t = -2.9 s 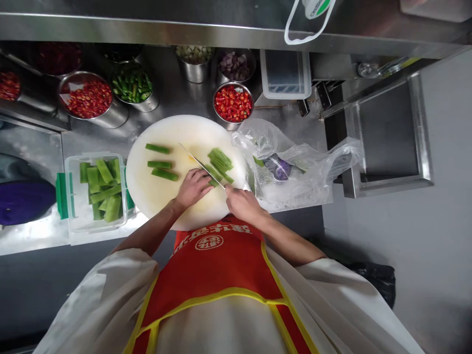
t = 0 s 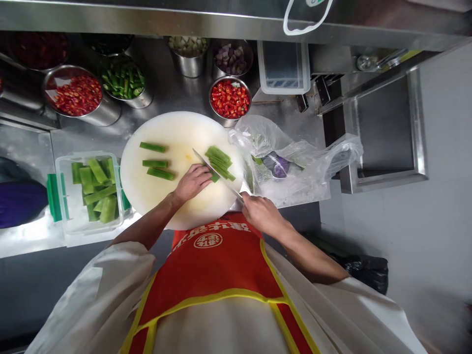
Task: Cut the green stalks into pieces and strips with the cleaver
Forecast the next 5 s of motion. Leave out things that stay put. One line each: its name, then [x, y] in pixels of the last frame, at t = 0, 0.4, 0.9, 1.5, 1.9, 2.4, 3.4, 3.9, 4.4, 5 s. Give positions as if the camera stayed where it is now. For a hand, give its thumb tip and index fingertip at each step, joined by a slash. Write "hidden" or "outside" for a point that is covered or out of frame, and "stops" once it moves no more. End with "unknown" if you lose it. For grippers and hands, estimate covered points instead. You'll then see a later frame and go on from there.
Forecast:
steel cleaver with black handle: [219, 175] [208, 161] [213, 177] [225, 188] [251, 208] [255, 198] [173, 201] outside [160, 196] [198, 209]
bunch of green stalk strips: [219, 162] [219, 162] [219, 162] [222, 158] [222, 166] [215, 186] [121, 161] outside hidden hidden
three short green stalk pieces: [156, 163] [156, 163] [156, 163] [156, 163] [156, 163] [156, 163] [156, 163] [156, 163] [156, 163] [166, 170]
left hand: [211, 181]/[213, 178] [214, 180]/[213, 175] [156, 139]/[152, 138] [212, 167]/[213, 164] [224, 158]/[224, 152] [217, 174]/[217, 172] [143, 171]/[126, 153] outside outside [176, 180]/[174, 157]
right hand: [245, 205]/[242, 201] [231, 190]/[227, 185] [236, 211]/[230, 192] [244, 217]/[238, 200] [284, 249]/[272, 229] [282, 222]/[268, 212] [190, 244]/[183, 215] [48, 235]/[16, 213] [156, 251]/[162, 225] [192, 245]/[196, 244]

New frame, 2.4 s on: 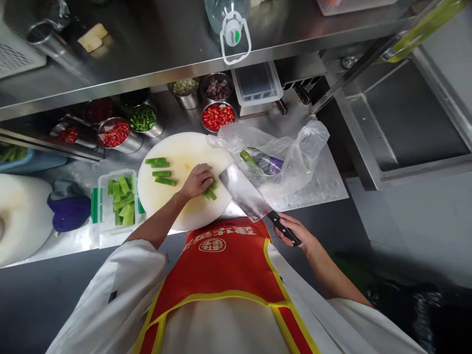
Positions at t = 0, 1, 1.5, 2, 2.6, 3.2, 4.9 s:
steel cleaver with black handle: [251, 199] [171, 200] [34, 204] [164, 199] [198, 212] [154, 218] [210, 183]
bunch of green stalk strips: [209, 188] [135, 170] outside hidden hidden hidden hidden
three short green stalk pieces: [162, 172] [162, 172] [162, 172] [162, 172] [170, 178] [136, 190] hidden
left hand: [211, 178]/[213, 177] [150, 178]/[139, 165] outside [35, 153]/[59, 152] [179, 187]/[177, 168] [148, 191]/[139, 179] [244, 182]/[244, 184]
right hand: [278, 219]/[268, 214] [181, 234]/[180, 213] [85, 224]/[71, 209] [157, 243]/[163, 222] [191, 244]/[198, 246] [152, 245]/[163, 238] [226, 207]/[230, 210]

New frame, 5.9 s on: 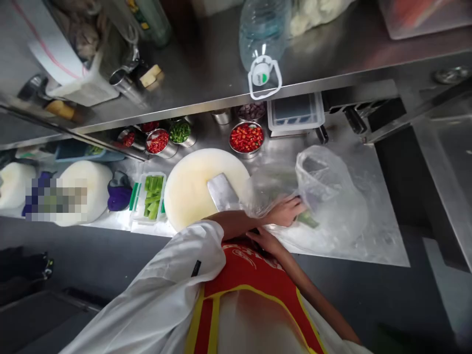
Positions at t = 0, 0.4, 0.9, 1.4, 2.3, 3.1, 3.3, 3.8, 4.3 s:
steel cleaver with black handle: [229, 200] [228, 198] [230, 205] [240, 193] [225, 189] [218, 188] [217, 189] [213, 178] [221, 182]
pair of long green stalks: [306, 218] [285, 176] [195, 164] [186, 186] [197, 185] [196, 186] [197, 185] [195, 186] [192, 195]
clear plastic bag: [321, 200] [304, 205] stops
left hand: [297, 218]/[305, 211] [286, 182]/[283, 154] [168, 145]/[165, 139] [170, 189]/[171, 185] [209, 187]/[209, 172] [210, 186]/[210, 174] [210, 186]/[210, 174] [209, 188]/[208, 175] [188, 202]/[201, 197]

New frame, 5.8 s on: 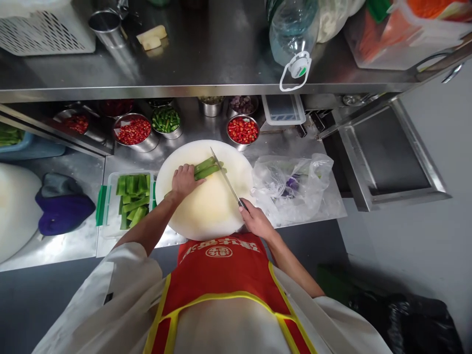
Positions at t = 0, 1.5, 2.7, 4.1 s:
steel cleaver with black handle: [227, 178] [205, 185] [204, 183] [239, 181]
pair of long green stalks: [198, 172] [191, 177] [197, 172] [209, 170]
left hand: [205, 177]/[194, 168] [177, 159]/[180, 161] [196, 180]/[197, 177] [222, 183]/[222, 181]
right hand: [241, 207]/[238, 200] [223, 218]/[220, 212] [223, 217]/[220, 213] [249, 221]/[244, 211]

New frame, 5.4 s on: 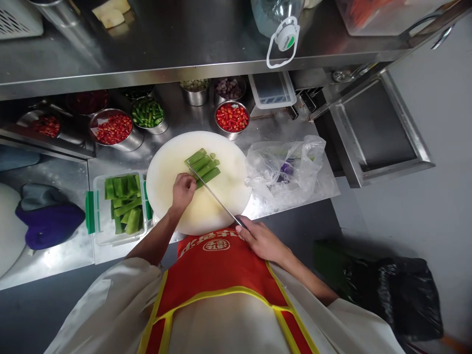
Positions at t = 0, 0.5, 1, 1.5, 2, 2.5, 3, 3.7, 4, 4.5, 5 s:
steel cleaver with black handle: [215, 197] [214, 195] [206, 189] [206, 188] [214, 201] [249, 185] [251, 186] [228, 192] [213, 195] [190, 204] [202, 188]
small green stalk ends: hidden hidden hidden hidden hidden hidden [188, 199] [191, 187] [173, 192] outside hidden
left hand: [193, 181]/[194, 182] [194, 179]/[195, 180] [195, 179]/[195, 179] [194, 190]/[191, 182] [193, 190]/[189, 181] [205, 172]/[200, 164] [220, 161]/[223, 159] [197, 192]/[195, 187] [180, 196]/[178, 190] outside [100, 160]/[109, 157]
right hand: [237, 226]/[232, 220] [233, 226]/[230, 220] [226, 219]/[224, 213] [226, 217]/[223, 213] [236, 233]/[233, 230] [260, 220]/[263, 218] [268, 221]/[267, 215] [250, 230]/[246, 221] [229, 237]/[230, 228] [202, 239]/[203, 227] [202, 232]/[207, 226]

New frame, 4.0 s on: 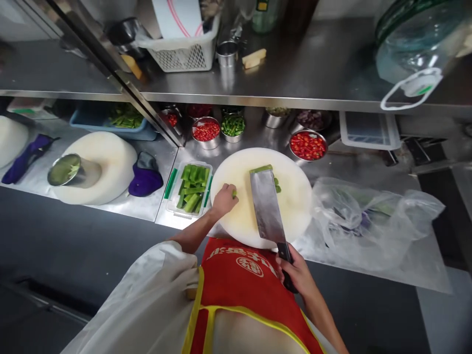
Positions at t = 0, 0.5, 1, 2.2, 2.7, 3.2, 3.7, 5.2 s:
steel cleaver with black handle: [268, 209] [243, 208] [261, 198] [303, 226] [270, 221] [268, 222] [272, 211] [278, 208]
small green stalk ends: [234, 192] [132, 143] hidden hidden hidden hidden hidden hidden
single green stalk piece: hidden [266, 191] hidden [254, 213] [255, 213] [256, 214] [259, 211] [267, 204]
left hand: [235, 198]/[236, 192] [126, 125]/[137, 133] [193, 149]/[198, 148] [254, 220]/[259, 217] [255, 220]/[255, 214] [255, 221]/[255, 214] [256, 217]/[257, 211] [265, 210]/[265, 207]
right hand: [275, 257]/[275, 249] [248, 244]/[247, 235] [252, 238]/[255, 236] [325, 263]/[328, 270] [304, 258]/[300, 257] [307, 260]/[300, 259] [298, 242]/[297, 243] [306, 240]/[303, 240]

